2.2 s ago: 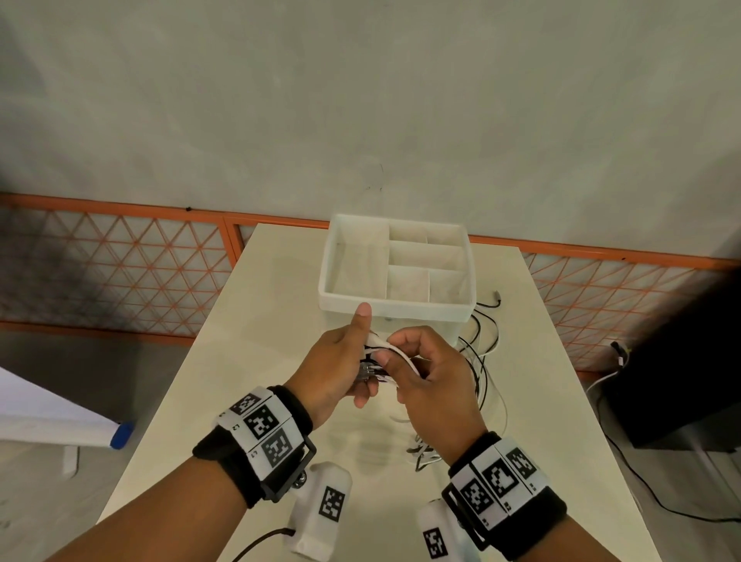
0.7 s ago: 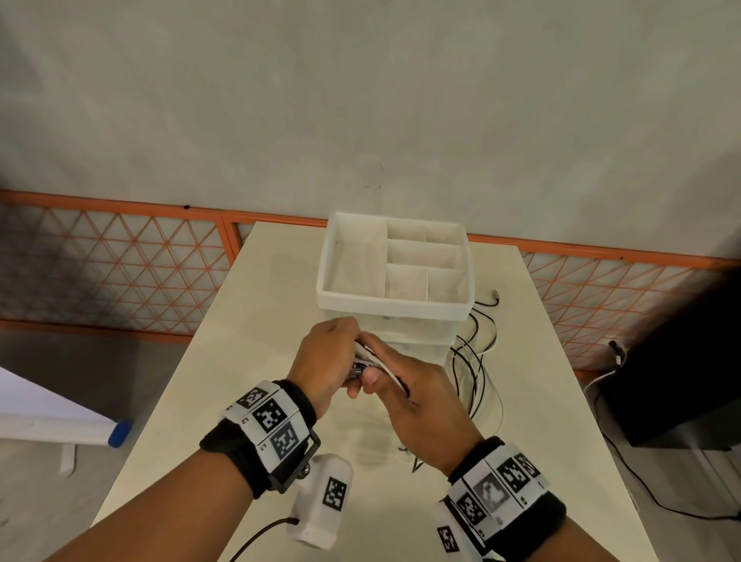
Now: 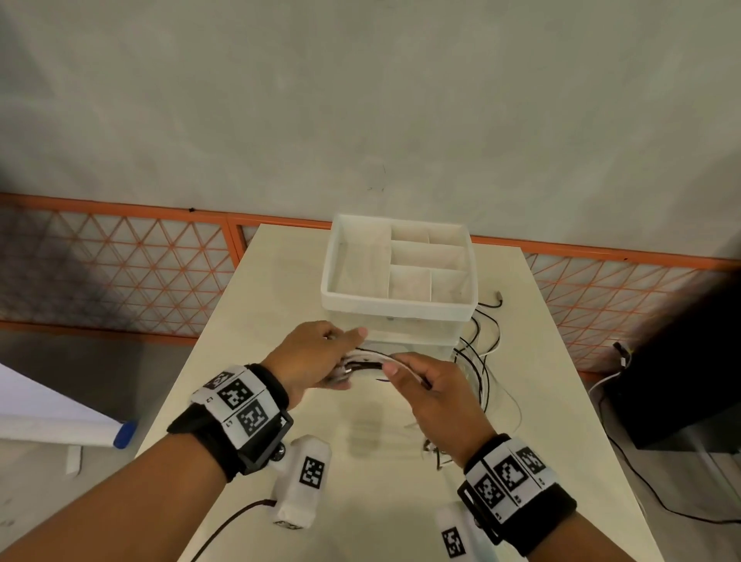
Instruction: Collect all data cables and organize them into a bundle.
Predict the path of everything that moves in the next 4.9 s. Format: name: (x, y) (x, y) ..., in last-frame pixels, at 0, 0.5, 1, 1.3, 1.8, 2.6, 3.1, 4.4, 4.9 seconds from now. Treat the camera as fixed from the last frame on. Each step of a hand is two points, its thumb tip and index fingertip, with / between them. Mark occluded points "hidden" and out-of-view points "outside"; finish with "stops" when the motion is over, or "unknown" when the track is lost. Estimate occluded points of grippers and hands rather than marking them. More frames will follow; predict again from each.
bundle of black and white data cables: (373, 363) (384, 357) (396, 361) (391, 321) (382, 349) (392, 375) (355, 361) (366, 346) (380, 357)
left hand: (365, 324)/(353, 343) (398, 311)/(371, 378) (388, 340)/(345, 374) (364, 287)/(356, 325) (428, 320)/(412, 352) (414, 370)/(402, 392) (401, 319)/(386, 356) (389, 339)/(395, 357) (406, 367)/(399, 360)
right hand: (389, 361)/(376, 355) (398, 354)/(386, 341) (410, 375)/(399, 360) (430, 354)/(418, 364) (390, 377)/(375, 375) (408, 355)/(405, 350) (403, 392)/(424, 407) (409, 328)/(396, 272) (413, 318)/(378, 289)

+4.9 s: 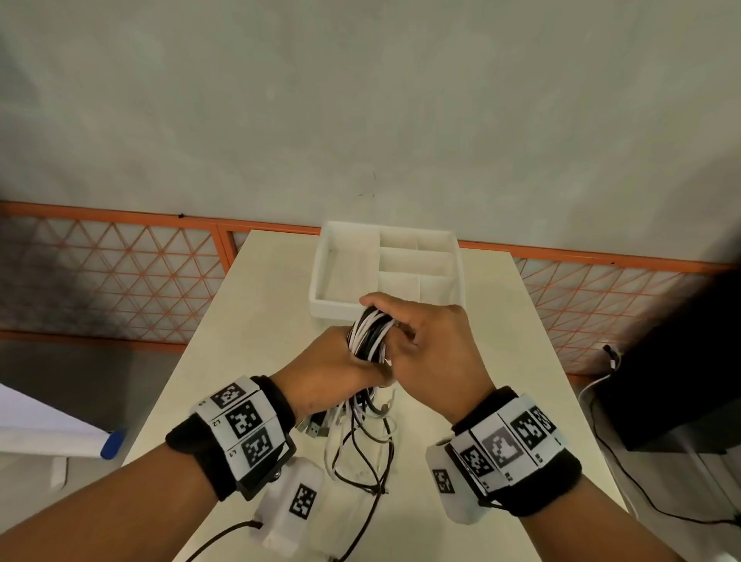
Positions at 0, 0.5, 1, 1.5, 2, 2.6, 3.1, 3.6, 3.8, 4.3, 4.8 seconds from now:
bundle of black and white data cables: (366, 365) (331, 314) (309, 305) (314, 303) (323, 332) (375, 369) (350, 366) (334, 347) (334, 348) (305, 311) (359, 374)
left hand: (392, 375)/(386, 368) (353, 287)/(360, 303) (321, 256)/(328, 271) (336, 261)/(342, 281) (363, 313)/(355, 327) (397, 387)/(385, 389) (387, 330)/(387, 362) (370, 301)/(371, 325) (376, 305)/(372, 329) (335, 282)/(339, 290) (388, 378)/(395, 382)
right hand: (399, 326)/(363, 298) (335, 386)/(344, 390) (403, 378)/(396, 364) (374, 407)/(403, 311) (378, 390)/(387, 404) (418, 361)/(431, 365) (410, 314)/(410, 337) (352, 365)/(344, 320) (353, 368)/(337, 332) (380, 363)/(363, 349) (384, 377)/(378, 346)

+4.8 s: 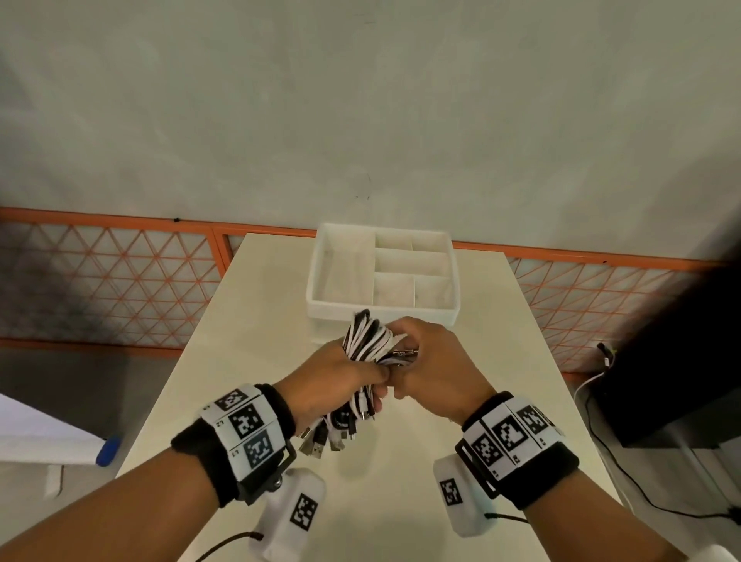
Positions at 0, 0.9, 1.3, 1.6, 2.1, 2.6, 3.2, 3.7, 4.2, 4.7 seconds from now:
bundle of black and white data cables: (357, 373) (349, 361) (352, 361) (352, 357) (348, 360) (353, 364) (353, 370) (349, 365) (353, 366) (358, 350)
left hand: (385, 376)/(392, 380) (383, 319)/(388, 352) (386, 322)/(389, 349) (389, 319)/(393, 337) (375, 313)/(388, 338) (382, 323)/(403, 342) (395, 338)/(396, 356) (378, 330)/(385, 341) (391, 334)/(393, 344) (375, 346)/(392, 339)
right hand: (381, 375)/(374, 345) (374, 342)/(368, 351) (393, 334)/(381, 328) (393, 327)/(382, 323) (386, 321)/(376, 324) (379, 335)/(377, 330) (376, 358)/(376, 374) (403, 308)/(384, 314) (376, 355)/(375, 348) (332, 380)/(374, 292)

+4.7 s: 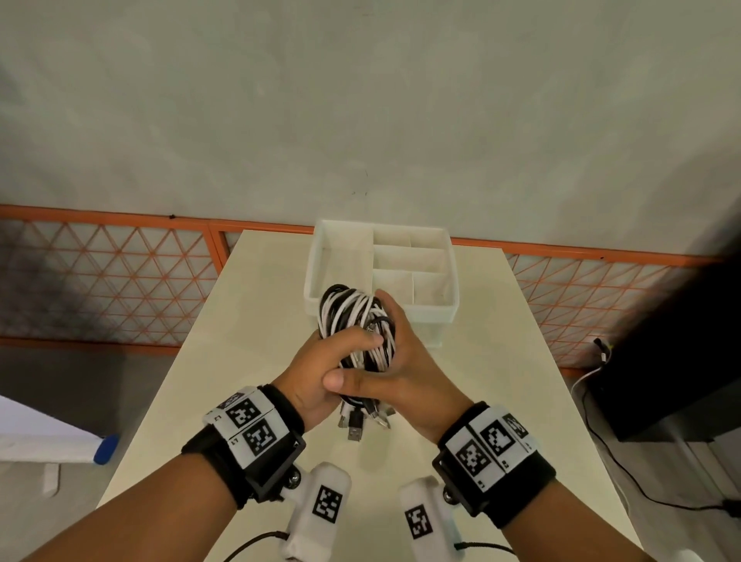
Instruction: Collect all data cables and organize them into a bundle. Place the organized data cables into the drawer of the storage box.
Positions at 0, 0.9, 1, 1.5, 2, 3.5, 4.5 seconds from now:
bundle of black and white data cables: (357, 348) (360, 355) (362, 356) (354, 375) (402, 375) (356, 383) (378, 380)
left hand: (374, 344)/(391, 336) (364, 340)/(356, 345) (365, 342)/(355, 347) (362, 364)/(356, 358) (365, 361)/(365, 361) (347, 391)/(362, 364) (363, 397)/(359, 382)
right hand: (330, 379)/(372, 290) (340, 396)/(362, 335) (343, 397)/(361, 343) (333, 419)/(359, 336) (398, 413)/(407, 352) (368, 409)/(343, 359) (378, 417)/(375, 397)

